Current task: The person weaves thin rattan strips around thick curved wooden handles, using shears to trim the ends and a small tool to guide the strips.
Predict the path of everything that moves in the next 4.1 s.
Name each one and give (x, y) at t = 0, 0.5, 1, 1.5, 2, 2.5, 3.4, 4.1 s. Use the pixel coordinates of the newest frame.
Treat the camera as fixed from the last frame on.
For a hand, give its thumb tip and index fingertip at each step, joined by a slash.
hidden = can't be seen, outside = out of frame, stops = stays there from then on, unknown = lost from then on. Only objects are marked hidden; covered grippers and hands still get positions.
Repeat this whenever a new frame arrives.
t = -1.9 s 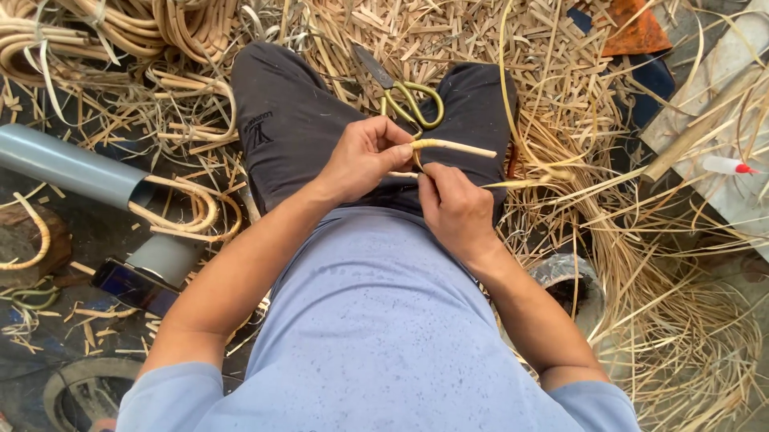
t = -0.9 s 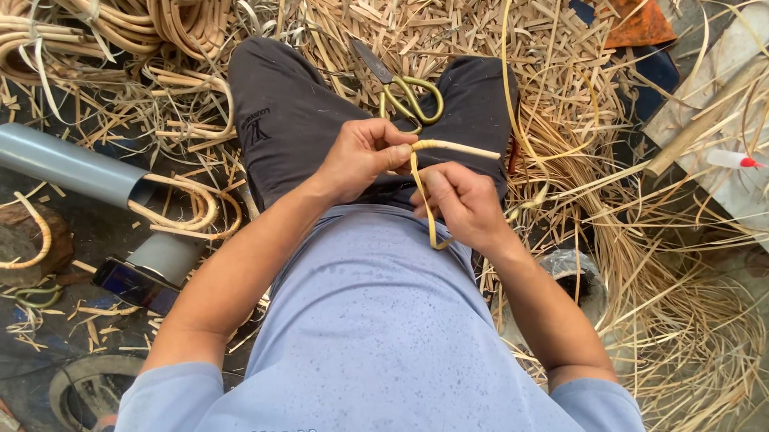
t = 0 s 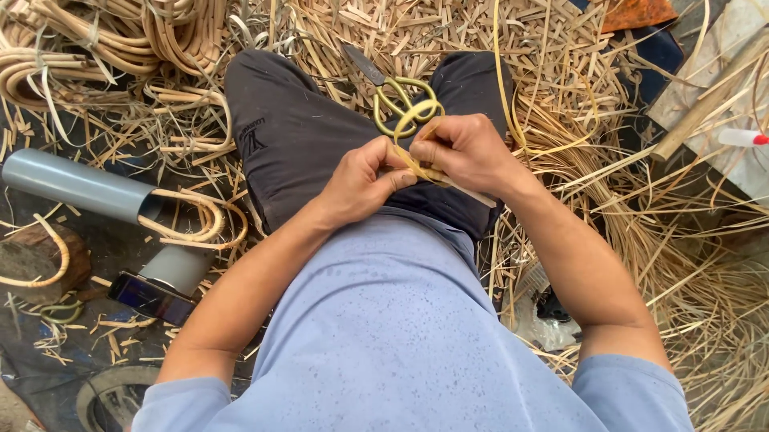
U-shaped rattan handle: (423, 172) (417, 164) (411, 146) (403, 146) (395, 142) (409, 141) (421, 168) (430, 164)
thin yellow rattan strip: (408, 120) (425, 157) (503, 174) (501, 188) (549, 225) (511, 220) (403, 206) (430, 192)
left hand: (412, 175)/(405, 168) (406, 167)/(412, 155) (399, 149)/(405, 145) (391, 151)/(396, 145) (383, 146)/(390, 141) (393, 146)/(400, 141) (424, 175)/(424, 171) (414, 168)/(418, 158)
right hand: (416, 146)/(416, 145) (413, 138)/(413, 158) (517, 192)/(518, 180) (504, 209)/(497, 212) (711, 229)/(699, 253) unknown

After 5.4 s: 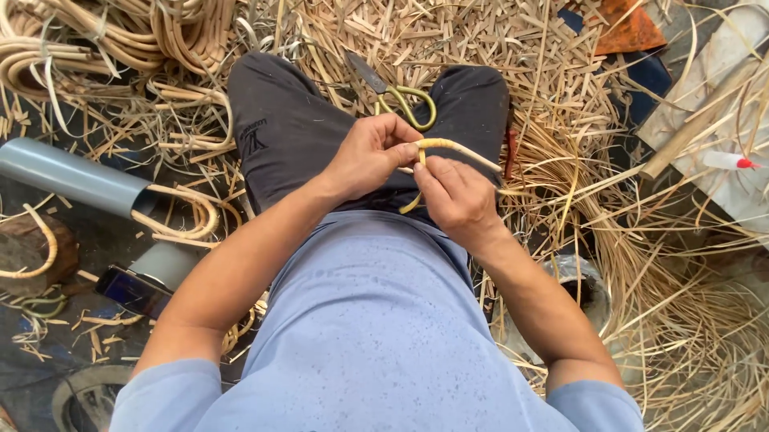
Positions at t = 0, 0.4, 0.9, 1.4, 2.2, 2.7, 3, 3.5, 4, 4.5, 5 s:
U-shaped rattan handle: (428, 143) (426, 158) (434, 163) (423, 145) (423, 150) (425, 159) (439, 171) (440, 166) (439, 167) (429, 154) (427, 155)
thin yellow rattan strip: (412, 204) (415, 180) (409, 160) (412, 153) (417, 209) (402, 202) (414, 175) (414, 172) (427, 174) (420, 194) (472, 182)
left hand: (417, 148)/(420, 144) (423, 160)/(430, 156) (423, 169)/(423, 155) (405, 149)/(406, 139) (409, 157)/(413, 151) (421, 164)/(425, 157) (427, 178)/(428, 169) (426, 171)/(428, 158) (424, 170)/(427, 158) (417, 158)/(422, 148) (414, 159)/(418, 153)
right hand: (420, 176)/(417, 163) (421, 154)/(430, 152) (428, 135)/(433, 149) (423, 181)/(442, 159) (473, 184)/(473, 172) (418, 173)/(425, 171) (429, 143)/(439, 141) (430, 135)/(437, 145) (425, 131)/(431, 144) (453, 146)/(463, 127) (541, 168)/(537, 164)

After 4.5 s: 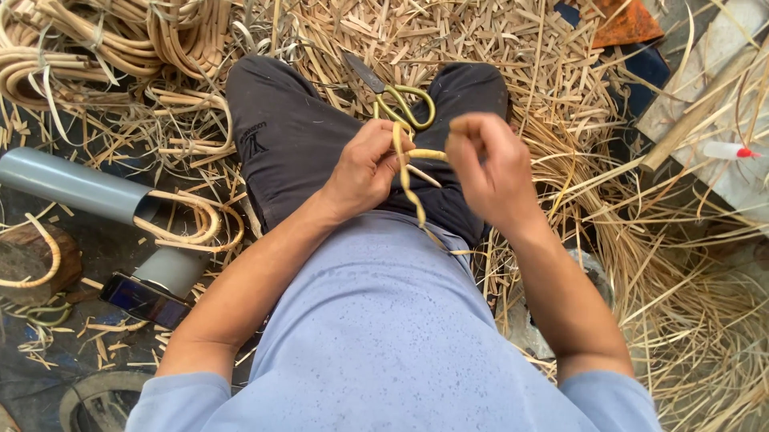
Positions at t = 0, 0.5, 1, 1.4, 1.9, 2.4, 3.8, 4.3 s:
U-shaped rattan handle: (418, 154) (417, 154) (423, 155) (438, 169) (445, 231) (426, 203) (396, 118) (402, 123)
thin yellow rattan strip: (411, 194) (463, 178) (416, 173) (428, 193) (548, 252) (429, 211) (387, 138) (397, 138)
left hand: (407, 158)/(411, 148) (404, 159)/(408, 152) (409, 160)/(412, 155) (424, 190)/(437, 175) (412, 239)/(428, 231) (416, 220)/(411, 203) (368, 127)/(372, 126) (386, 132)/(394, 123)
right hand: (442, 145)/(451, 125) (531, 161)/(527, 157) (414, 180)/(416, 182) (430, 203)/(429, 202) (430, 251)/(439, 257) (440, 219)/(428, 212) (396, 151)/(390, 155) (391, 150)/(396, 148)

